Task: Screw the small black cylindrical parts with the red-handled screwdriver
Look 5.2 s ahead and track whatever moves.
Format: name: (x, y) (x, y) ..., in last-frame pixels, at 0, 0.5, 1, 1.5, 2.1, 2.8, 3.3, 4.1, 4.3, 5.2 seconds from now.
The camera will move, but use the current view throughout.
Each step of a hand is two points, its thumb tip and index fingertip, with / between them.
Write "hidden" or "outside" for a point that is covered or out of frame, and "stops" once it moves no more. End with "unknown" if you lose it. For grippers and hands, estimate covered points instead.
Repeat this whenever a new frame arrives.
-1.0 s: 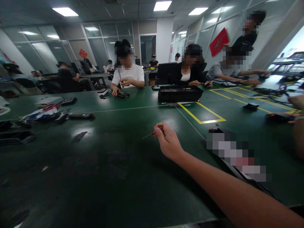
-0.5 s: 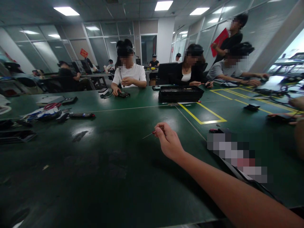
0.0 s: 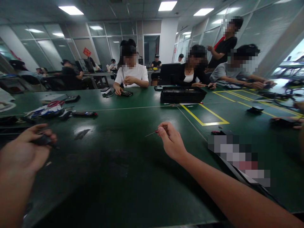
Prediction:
black cylindrical part: hidden (137, 132) (140, 137) stops
right hand: (160, 128)/(158, 130) (163, 127)/(161, 129) (159, 132)/(156, 130) (156, 130)/(160, 137) (161, 130)/(157, 131) (167, 122)/(164, 127) (164, 125)/(161, 127) (157, 131)/(155, 134) (160, 128)/(156, 132) (166, 123)/(163, 129)

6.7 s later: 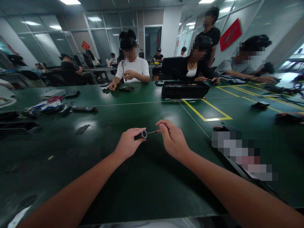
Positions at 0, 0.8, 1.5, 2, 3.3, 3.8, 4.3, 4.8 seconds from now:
red-handled screwdriver: (156, 131) (159, 127) (157, 127) (154, 129) (161, 127) (161, 126) (166, 121) (166, 121)
left hand: (144, 139)/(146, 129) (143, 136)/(146, 126) (143, 136)/(145, 126) (142, 137)/(144, 127) (142, 137)/(145, 127) (143, 139)/(146, 129) (149, 140)/(147, 137) (158, 141)/(159, 137)
right hand: (160, 125)/(156, 127) (165, 119)/(162, 122) (159, 121)/(161, 128) (155, 126)/(160, 133) (167, 117)/(165, 123) (165, 118)/(162, 123) (175, 113)/(171, 116) (175, 113)/(170, 117)

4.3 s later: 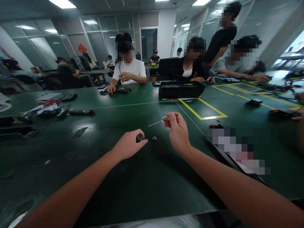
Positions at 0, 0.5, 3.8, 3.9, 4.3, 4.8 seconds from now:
red-handled screwdriver: (161, 121) (162, 121) (158, 125) (157, 125) (158, 133) (152, 126)
black cylindrical part: hidden hidden hidden hidden (124, 128) (134, 133)
left hand: (146, 141)/(144, 138) (156, 141)/(156, 138) unknown
right hand: (170, 113)/(166, 116) (170, 113)/(166, 117) (163, 116)/(160, 120) (163, 116)/(160, 120) (157, 121)/(155, 126) (155, 125)/(153, 124)

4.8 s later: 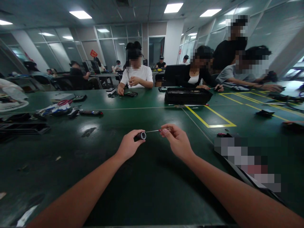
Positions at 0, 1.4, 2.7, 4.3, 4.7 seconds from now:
red-handled screwdriver: (160, 130) (156, 137) (162, 134) (168, 125) (166, 127)
black cylindrical part: (141, 136) (142, 138) (145, 140) (156, 140) (122, 133)
left hand: (143, 140)/(145, 131) (145, 142)/(147, 134) (147, 142)/(150, 133) (159, 139)/(159, 139) (128, 126)/(130, 127)
right hand: (163, 129)/(160, 128) (156, 134)/(164, 144) (167, 125)/(166, 129) (175, 121)/(173, 123) (172, 123)/(170, 125)

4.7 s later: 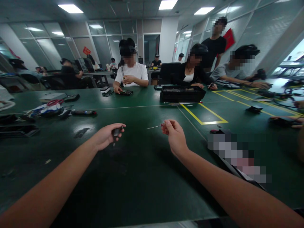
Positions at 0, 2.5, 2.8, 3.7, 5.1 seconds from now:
red-handled screwdriver: (161, 125) (158, 128) (158, 130) (155, 130) (153, 129)
black cylindrical part: hidden hidden (85, 131) (139, 136) (136, 134)
right hand: (166, 121)/(164, 123) (162, 122)/(160, 125) (161, 122)/(160, 126) (159, 126)/(157, 127) (157, 124)/(156, 127)

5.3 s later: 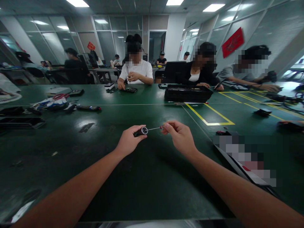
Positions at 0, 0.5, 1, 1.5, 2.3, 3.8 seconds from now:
red-handled screwdriver: (160, 127) (160, 129) (160, 131) (161, 132) (167, 126) (170, 123)
right hand: (165, 124)/(162, 126) (165, 125)/(162, 127) (163, 127)/(164, 135) (165, 128)/(161, 126) (174, 119)/(171, 125) (174, 121)/(172, 121)

